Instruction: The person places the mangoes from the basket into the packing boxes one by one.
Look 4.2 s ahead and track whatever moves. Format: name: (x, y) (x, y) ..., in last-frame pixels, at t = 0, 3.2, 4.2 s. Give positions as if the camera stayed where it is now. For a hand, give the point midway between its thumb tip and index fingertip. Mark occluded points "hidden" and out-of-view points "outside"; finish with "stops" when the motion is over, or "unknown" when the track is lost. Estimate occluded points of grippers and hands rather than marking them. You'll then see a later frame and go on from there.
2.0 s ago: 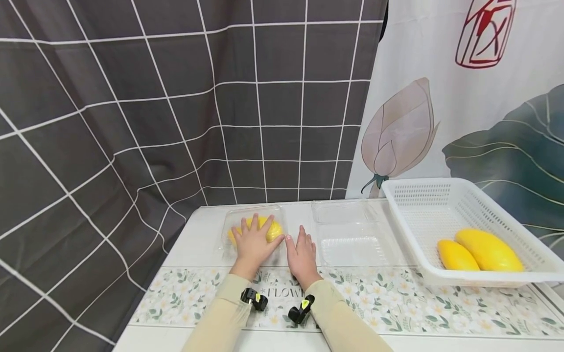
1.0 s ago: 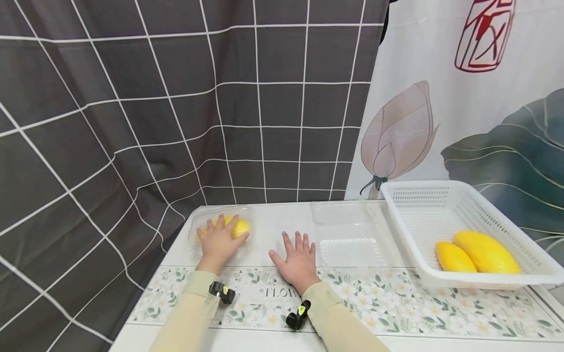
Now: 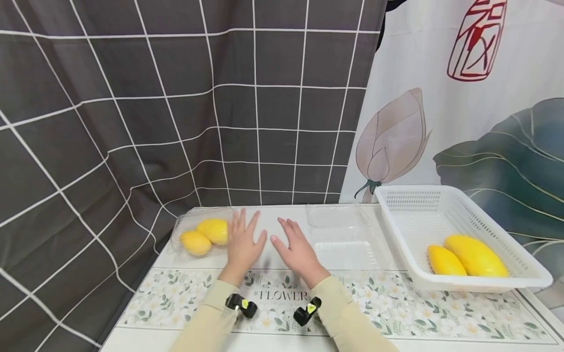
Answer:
small yellow-orange mango: (446, 262) hidden (370, 226)
left hand: (264, 221) (319, 247) (319, 247)

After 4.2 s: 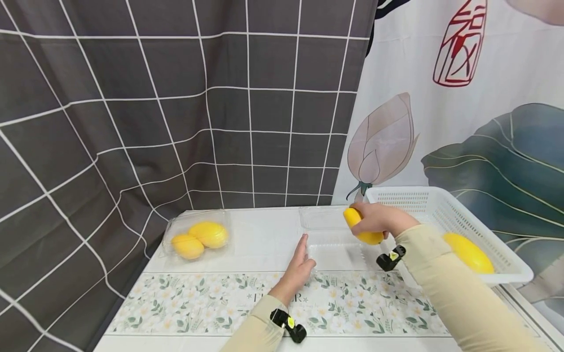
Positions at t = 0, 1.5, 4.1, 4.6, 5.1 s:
small yellow-orange mango: (362, 226) (326, 257) stops
right hand: (355, 223) (321, 259) unknown

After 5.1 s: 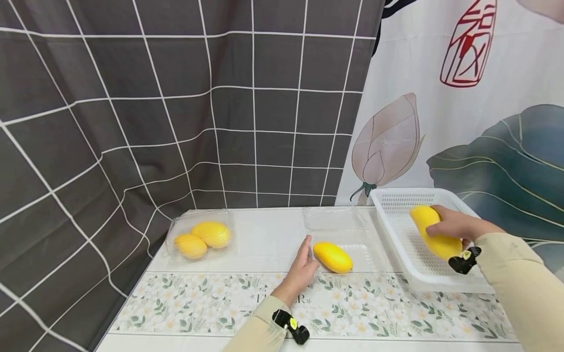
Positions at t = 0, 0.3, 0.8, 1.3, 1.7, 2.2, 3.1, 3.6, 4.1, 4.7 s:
large yellow mango: hidden (417, 220) (377, 215) (355, 238) (352, 249) (350, 255) (340, 254) stops
left hand: (316, 249) (316, 249) (315, 247) (314, 248) (314, 247) (312, 247) (304, 248) (297, 239) (301, 233) (300, 231)

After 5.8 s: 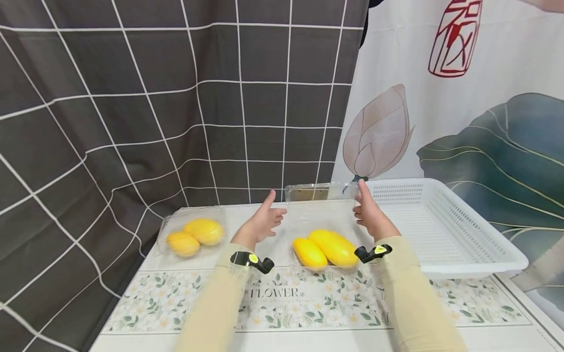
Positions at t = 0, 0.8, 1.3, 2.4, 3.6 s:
clear plastic clamshell box: (324, 235) (326, 243) (325, 244) (322, 246) (322, 238)
left hand: (284, 203) (296, 221) (297, 234) (293, 244) (291, 242)
right hand: (363, 189) (356, 216) (357, 233) (363, 240) (366, 244)

